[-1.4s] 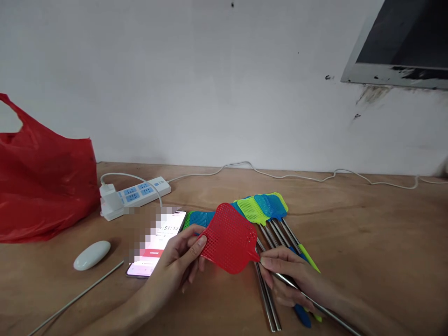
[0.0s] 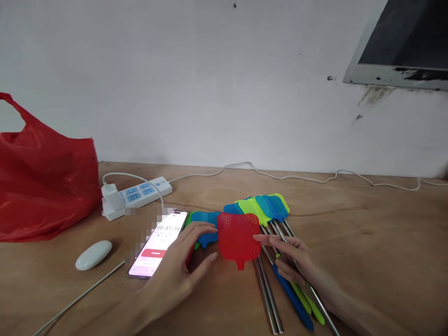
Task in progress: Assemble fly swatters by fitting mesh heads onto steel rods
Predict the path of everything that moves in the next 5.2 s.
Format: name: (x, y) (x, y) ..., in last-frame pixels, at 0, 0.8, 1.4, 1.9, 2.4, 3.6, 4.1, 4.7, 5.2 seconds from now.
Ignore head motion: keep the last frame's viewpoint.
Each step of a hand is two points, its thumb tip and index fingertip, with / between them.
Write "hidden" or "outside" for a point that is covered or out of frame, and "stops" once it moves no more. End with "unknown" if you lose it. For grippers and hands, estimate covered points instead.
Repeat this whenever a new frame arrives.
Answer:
red mesh swatter head: (238, 237) (232, 240) (214, 228) stops
telescopic steel rod: (308, 285) (302, 284) (303, 285) (294, 279) (270, 267) (239, 259) (235, 265) (229, 266) (248, 263)
left hand: (214, 251)/(219, 233) (213, 259)/(236, 249) (205, 245)/(220, 239) (211, 247)/(216, 237) (214, 253)/(220, 244) (222, 281)/(217, 293) (221, 285)/(215, 298) (225, 299)/(223, 307) (228, 296)/(243, 268)
right hand: (268, 237)/(254, 241) (263, 243)/(246, 245) (267, 237)/(250, 244) (276, 226)/(273, 256) (276, 225)/(269, 245) (272, 236)/(269, 229) (267, 236)/(262, 231) (271, 230)/(266, 232) (265, 250)/(247, 241)

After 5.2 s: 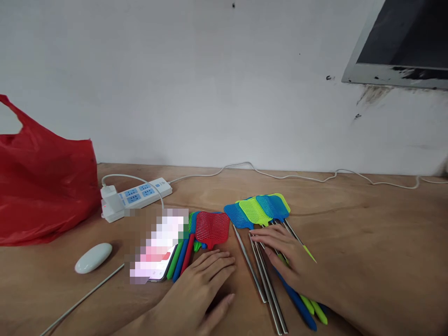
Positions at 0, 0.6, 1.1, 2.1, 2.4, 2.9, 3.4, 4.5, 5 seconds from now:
telescopic steel rod: (250, 264) (256, 282) (257, 283) (254, 274) (255, 272) (255, 273) (252, 277) stops
blue mesh swatter head: (272, 206) (272, 206) (272, 206) (272, 206) (272, 206) (272, 206) (272, 206) (272, 206) (258, 204)
blue handle grip: hidden hidden hidden hidden hidden hidden hidden (324, 289) (344, 295)
left hand: (230, 297)/(245, 269) (225, 283)/(237, 269) (224, 282)/(236, 268) (224, 282)/(237, 270) (223, 282)/(237, 270) (224, 283)/(238, 272) (223, 283)/(238, 271) (222, 286)/(241, 276) (221, 286)/(237, 278)
right hand: (267, 250)/(249, 242) (260, 286)/(242, 268) (268, 278)/(246, 268) (269, 263)/(244, 257) (268, 261)/(243, 253) (275, 268)/(244, 259) (270, 255)/(251, 249) (291, 233)/(284, 224) (280, 229)/(274, 223)

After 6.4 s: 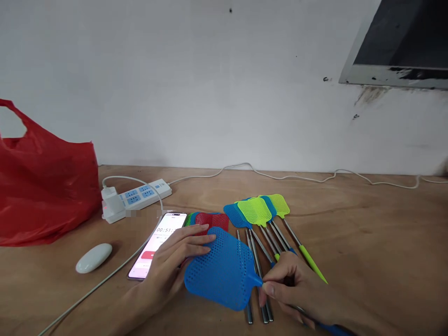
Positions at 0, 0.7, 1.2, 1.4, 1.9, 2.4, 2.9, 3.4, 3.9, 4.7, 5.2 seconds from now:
blue mesh swatter head: (221, 268) (218, 258) (215, 246) (209, 242) (223, 278) (233, 236) (210, 228) stops
telescopic steel rod: (292, 305) (273, 285) (288, 286) (289, 265) (287, 278) (285, 264) (285, 263) (290, 262) (265, 238) (263, 243) (261, 249)
blue handle grip: (335, 329) (336, 330) (348, 323) (341, 311) (335, 316) (326, 310) (322, 311) (320, 311) (228, 251) (223, 258) (218, 269)
left hand: (194, 257)/(208, 254) (210, 236)/(206, 240) (196, 232)/(194, 242) (200, 226)/(198, 231) (216, 245)/(215, 241) (215, 258)/(227, 244) (202, 241)/(211, 234) (209, 251)/(217, 240) (211, 252)/(221, 250) (215, 261)/(214, 269) (222, 274)/(213, 281)
right hand: (259, 286)/(260, 316) (252, 285)/(267, 313) (261, 267)/(268, 298) (265, 242)/(269, 264) (262, 254)/(249, 275) (265, 238)/(248, 246) (266, 237)/(252, 246) (272, 231)/(275, 261) (276, 226)/(269, 234) (268, 238)/(264, 239) (266, 243)/(261, 244)

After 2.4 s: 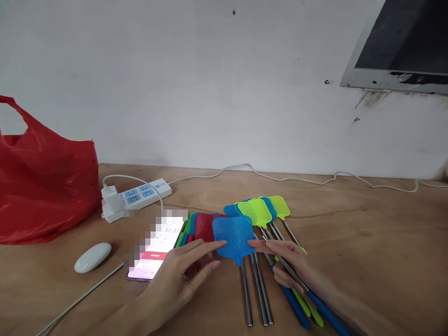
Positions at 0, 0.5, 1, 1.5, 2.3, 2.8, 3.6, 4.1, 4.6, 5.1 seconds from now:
blue mesh swatter head: (234, 237) (211, 229) stops
telescopic steel rod: (286, 266) (286, 265) (291, 264) (266, 239) (264, 245) (262, 250) (262, 249) (275, 240) (267, 252) (258, 253)
blue handle grip: (328, 314) (325, 315) (322, 315) (230, 252) (224, 260) (218, 271) (213, 277) (205, 265) (193, 253) (192, 248)
left hand: (216, 259)/(227, 245) (202, 241)/(212, 234) (209, 252)/(217, 241) (212, 253)/(221, 251) (215, 262)/(214, 270) (222, 275)/(213, 282) (223, 281)/(213, 290) (212, 265)/(214, 259) (199, 246)/(200, 234) (214, 266)/(214, 272)
right hand: (266, 239)/(249, 247) (267, 239)/(252, 247) (273, 233)/(276, 263) (278, 228)/(270, 236) (269, 240)/(265, 240) (267, 245)/(262, 246) (271, 241)/(265, 242) (287, 220)/(283, 224) (278, 226)/(274, 232) (279, 227)/(274, 234)

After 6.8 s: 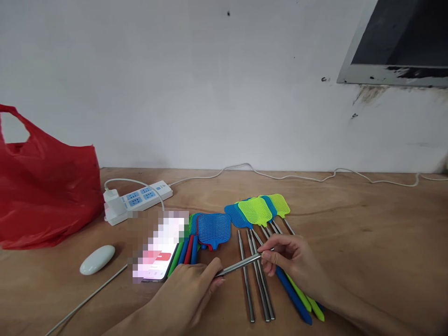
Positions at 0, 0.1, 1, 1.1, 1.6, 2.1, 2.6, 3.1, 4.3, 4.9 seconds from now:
telescopic steel rod: (242, 263) (242, 261) (239, 262) (239, 263) (232, 267) (233, 268) (236, 271) (242, 267) (220, 272) (237, 274)
left hand: (219, 276)/(214, 290) (218, 275)/(212, 291) (208, 280)/(204, 295) (207, 280)/(202, 295) (192, 285)/(190, 305) (189, 286)/(190, 302) (196, 288)/(194, 301) (221, 283)/(218, 299) (222, 273)/(214, 288) (236, 301)/(242, 284)
right hand: (260, 252)/(262, 254) (262, 251)/(264, 253) (271, 245)/(269, 245) (271, 245)/(269, 245) (270, 242)/(270, 244) (274, 250)/(273, 251) (277, 252)/(283, 261) (265, 247)/(270, 254) (270, 225)/(266, 230) (269, 226)/(265, 232)

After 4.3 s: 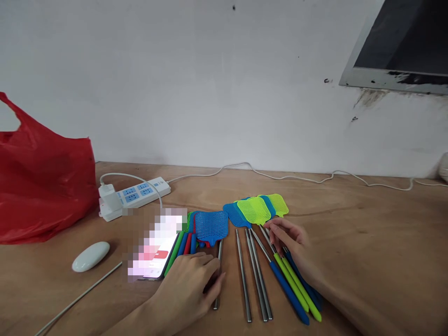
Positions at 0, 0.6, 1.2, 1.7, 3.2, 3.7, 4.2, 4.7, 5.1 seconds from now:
telescopic steel rod: (218, 271) (236, 273) (251, 278) stops
blue fly swatter with handle: (268, 259) (268, 259) (269, 259) (268, 259) (277, 238) (282, 251) (289, 267) (294, 281) (295, 284)
left hand: (220, 272)/(212, 287) (234, 300)/(240, 284) (232, 314)/(252, 278) (232, 313)/(254, 279) (231, 302)/(245, 284) (227, 279)/(238, 273) (210, 239)/(213, 223) (215, 240)/(219, 246) (218, 246)/(221, 246)
right hand: (270, 224)/(266, 230) (269, 226)/(265, 232) (263, 244)/(267, 249) (263, 246)/(269, 250) (262, 232)/(273, 236) (266, 229)/(269, 237) (263, 241)/(259, 255) (260, 254)/(269, 277) (260, 258)/(279, 280)

